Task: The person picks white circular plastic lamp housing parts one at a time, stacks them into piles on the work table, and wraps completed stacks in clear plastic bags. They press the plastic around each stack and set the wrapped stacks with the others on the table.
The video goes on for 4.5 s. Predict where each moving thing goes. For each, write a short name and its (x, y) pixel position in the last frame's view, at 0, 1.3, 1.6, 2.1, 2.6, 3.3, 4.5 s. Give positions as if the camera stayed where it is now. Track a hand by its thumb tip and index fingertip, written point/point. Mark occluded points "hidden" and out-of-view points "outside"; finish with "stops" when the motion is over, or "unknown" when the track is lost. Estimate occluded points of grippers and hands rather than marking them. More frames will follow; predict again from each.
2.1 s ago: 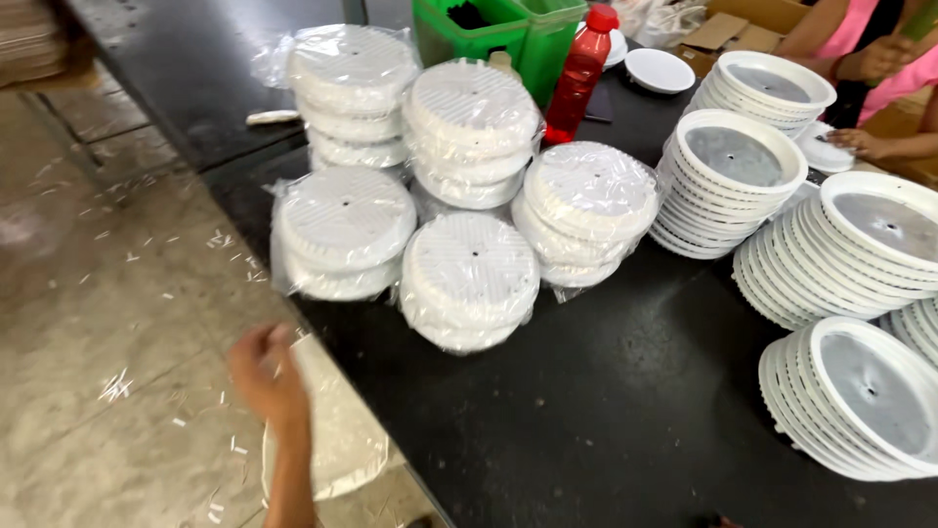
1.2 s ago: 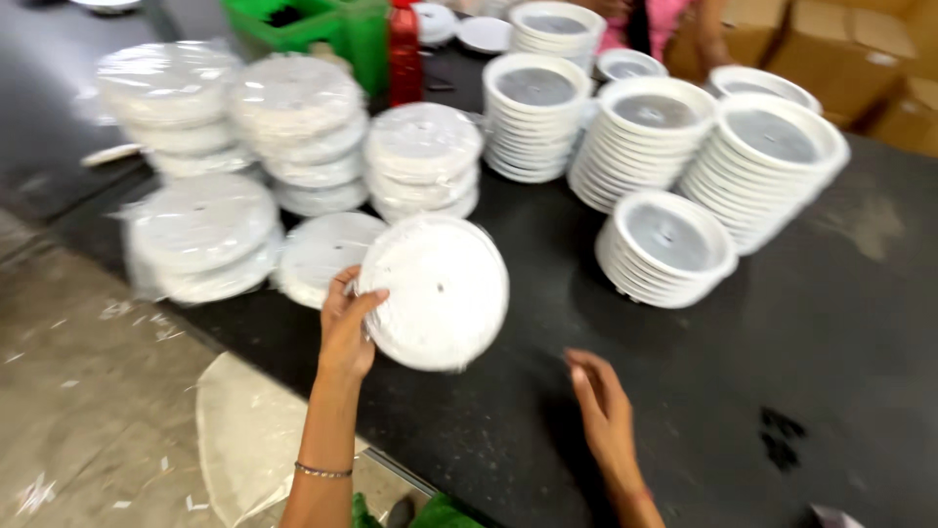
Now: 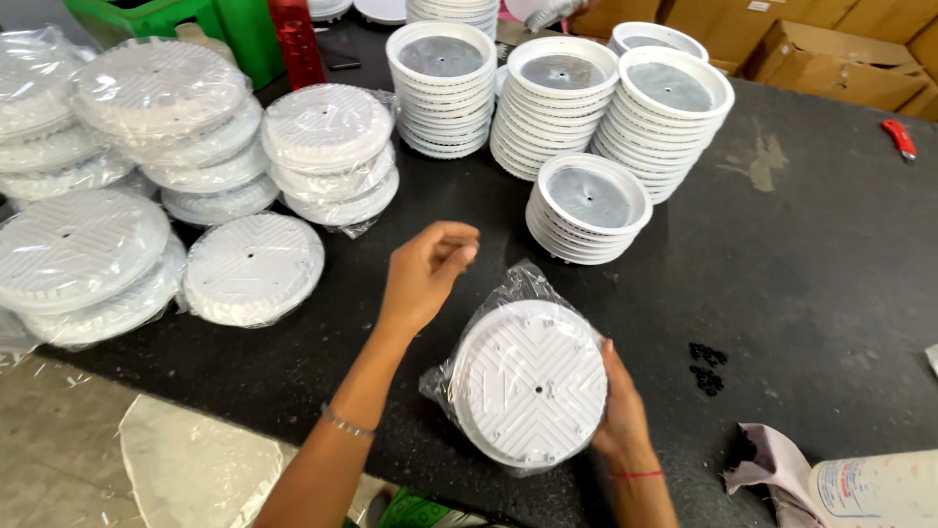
white round lamp housing: (533, 384) (494, 354) (479, 349) (496, 359) (511, 377) (534, 392) (521, 393)
clear plastic bag: (519, 373) (507, 355) (504, 345) (526, 356) (538, 384) (548, 400) (441, 411)
left hand: (480, 254)/(479, 237) (517, 335)/(511, 325) (445, 308)/(442, 305) (479, 305)/(480, 310) (575, 351)/(574, 353) (501, 317)/(493, 316) (454, 323)/(455, 319)
right hand: (610, 342)/(573, 330) (544, 342)/(544, 337) (575, 336)/(569, 345) (635, 346)/(632, 337) (620, 410)/(597, 406) (608, 381)/(599, 388) (589, 371)/(586, 386)

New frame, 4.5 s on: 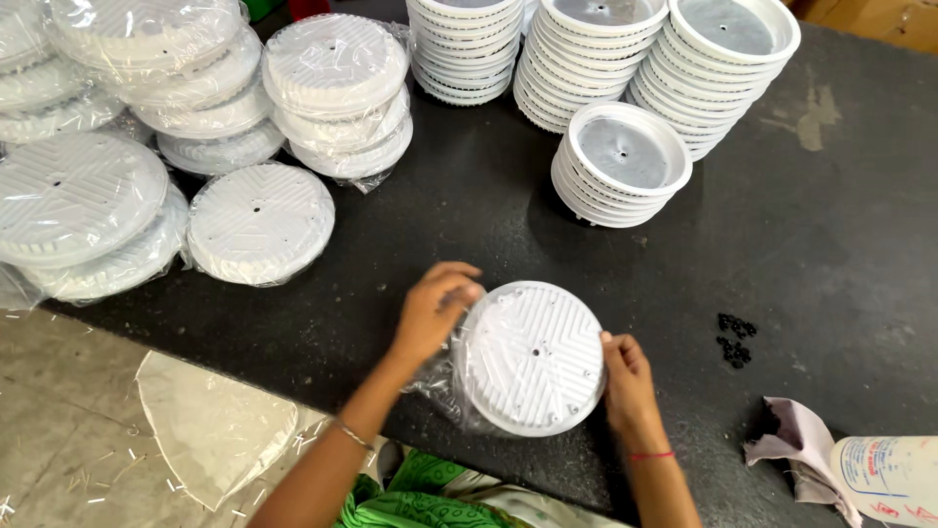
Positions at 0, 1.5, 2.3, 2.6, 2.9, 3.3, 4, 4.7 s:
white round lamp housing: (535, 356) (641, 307) (598, 330) (594, 326) (594, 327) (593, 315) stops
clear plastic bag: (457, 375) (145, 384) hidden hidden hidden hidden hidden hidden
left hand: (474, 289)/(474, 284) (173, 387)/(173, 369) (340, 317)/(340, 321) unknown
right hand: (608, 338)/(604, 353) (676, 298)/(668, 312) (668, 343)/(659, 360) (664, 341)/(655, 357) (668, 337)/(666, 353) (668, 323)/(668, 337) (721, 347)/(725, 340) (715, 343)/(723, 337)

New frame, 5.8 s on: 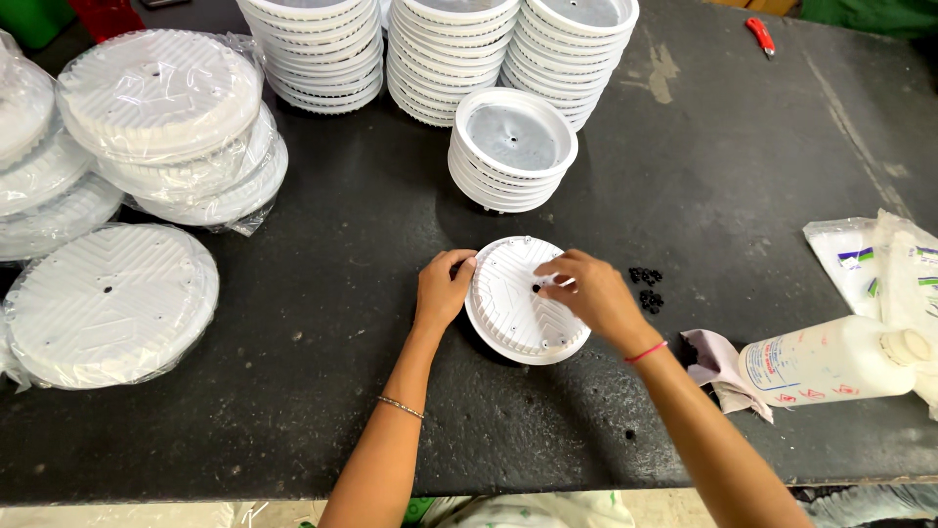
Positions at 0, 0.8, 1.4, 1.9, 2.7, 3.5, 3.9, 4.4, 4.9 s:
white round lamp housing: (528, 299) (525, 301) (525, 299) (489, 307) (541, 314) (546, 322) (538, 319) (528, 313) (495, 250)
small black grommet: (536, 289) (532, 290) (528, 290) (488, 304) (536, 311) (541, 319) (535, 316) (525, 311) (492, 249)
left hand: (473, 257)/(474, 249) (470, 257)/(470, 247) (441, 265)/(443, 264) (415, 276)/(424, 262) (432, 266)/(482, 243) (461, 282)/(496, 278) (432, 276)/(487, 274) (440, 272)/(478, 273) (413, 232)/(441, 226)
right hand: (542, 292)/(538, 273) (536, 296)/(520, 230) (582, 301)/(594, 274) (577, 290)/(551, 276) (691, 294)/(625, 254) (704, 292)/(636, 249) (699, 287)/(631, 245) (679, 275)/(617, 238) (531, 332)/(529, 306)

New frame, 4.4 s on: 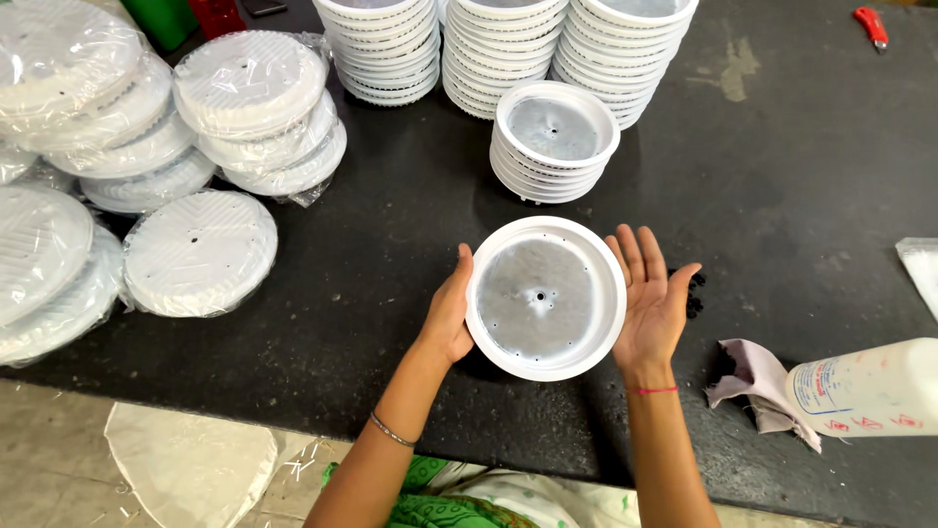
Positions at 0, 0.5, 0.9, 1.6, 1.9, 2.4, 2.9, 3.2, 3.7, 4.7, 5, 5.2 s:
white round lamp housing: (544, 298) (519, 236) (444, 201) (448, 190) (545, 99) (554, 108) (555, 119) stops
white round lamp housing: (558, 289) (558, 289) (558, 289) (558, 289) (558, 289) (558, 289) (558, 289) (558, 289) (550, 287) (519, 321) stops
small black grommet: (541, 296) (518, 235) (446, 204) (452, 191) (546, 106) (554, 114) (554, 123) stops
left hand: (461, 251)/(501, 257) (441, 212)/(470, 210) (367, 207)/(395, 195) (372, 208)/(402, 189) (368, 205)/(401, 183) (372, 207)/(401, 188) (379, 210)/(407, 194) (395, 214)/(421, 202) (403, 217)/(428, 208) (494, 266)/(507, 268) stops
right hand: (698, 269)/(642, 231) (536, 311)/(537, 286) (533, 284)/(530, 271) (482, 267)/(453, 245) (551, 163)/(537, 145) (561, 161)/(544, 145) (589, 222)/(587, 207) (655, 324)/(653, 314) (521, 354)/(529, 324) (694, 313)/(702, 301) (693, 312)/(698, 305) (693, 314)/(700, 309)

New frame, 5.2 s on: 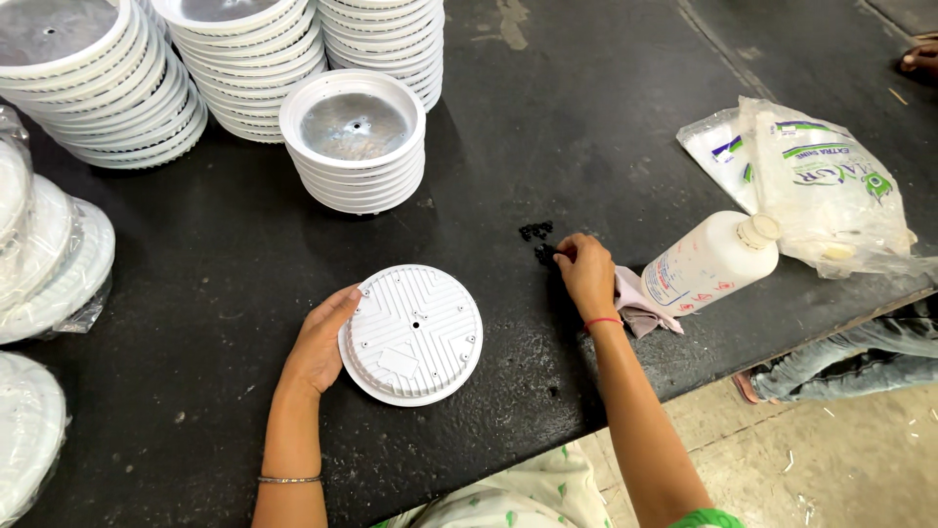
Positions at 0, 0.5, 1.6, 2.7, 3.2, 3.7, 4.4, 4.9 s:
white round lamp housing: (410, 333) (417, 329) (410, 332) (412, 333) (389, 284) (349, 102) (345, 112) (349, 112)
small black grommet: (557, 255) (501, 273) (412, 323) hidden hidden (349, 107) (348, 118) (350, 116)
white round lamp housing: (21, 433) (21, 433) (21, 433) (21, 433) (21, 433) outside outside (320, 352)
clear plastic bag: (21, 436) (21, 436) (21, 436) (21, 436) (21, 436) outside outside (319, 347)
left hand: (354, 294)/(371, 288) (361, 291)/(377, 285) (365, 288)/(381, 282) (361, 288)/(381, 280) (293, 323)/(275, 263) outside outside (249, 370)/(231, 342)
right hand: (558, 256)/(563, 249) (508, 271)/(510, 263) (431, 313)/(421, 303) (426, 312)/(404, 246) (453, 278)/(437, 268) (370, 146)/(356, 134) (350, 187)/(336, 159) (419, 300)/(409, 291)

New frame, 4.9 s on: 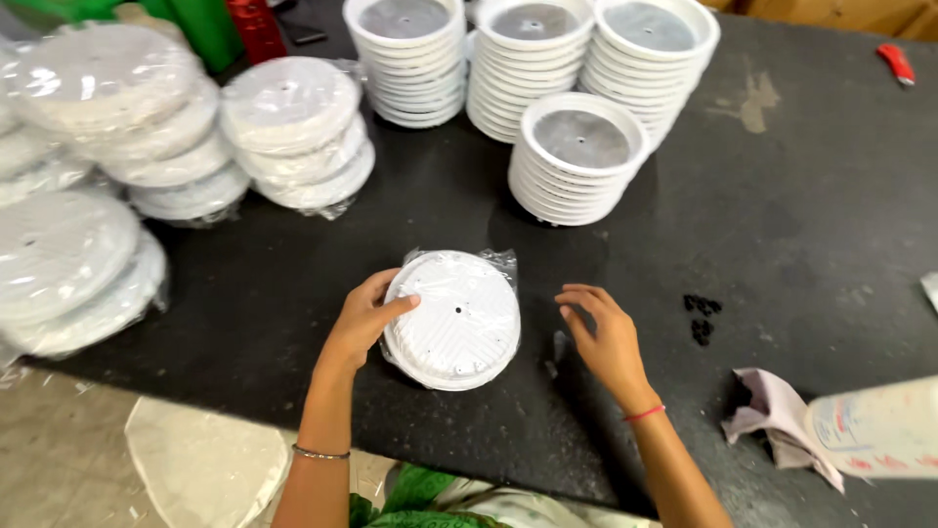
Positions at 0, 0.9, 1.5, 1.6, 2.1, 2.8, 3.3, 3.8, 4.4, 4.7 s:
white round lamp housing: (453, 318) (537, 310) (585, 287) (597, 280) (595, 284) (545, 308) (534, 311) (538, 313) (531, 328) (538, 330)
white round lamp housing: hidden (561, 315) (603, 293) (619, 286) (617, 291) (567, 316) (564, 317) (576, 323) hidden hidden
clear plastic bag: (454, 314) (549, 308) (592, 290) (606, 284) (604, 288) (557, 305) (548, 313) (566, 311) (555, 336) (553, 341)
left hand: (413, 300)/(407, 274) (527, 290)/(514, 233) (581, 273)/(590, 252) (592, 282)/(609, 251) (598, 283)/(599, 276) (567, 280)/(574, 257) (532, 265)/(529, 258) (542, 259)/(546, 260) (579, 287)/(577, 284) (560, 276)/(550, 255)
right hand: (565, 312)/(560, 300) (556, 334)/(582, 287) (596, 315)/(628, 265) (612, 300)/(634, 255) (622, 295)/(625, 283) (579, 290)/(584, 267) (586, 300)/(588, 296) (663, 312)/(660, 303) (599, 380)/(592, 373) (648, 373)/(660, 347)

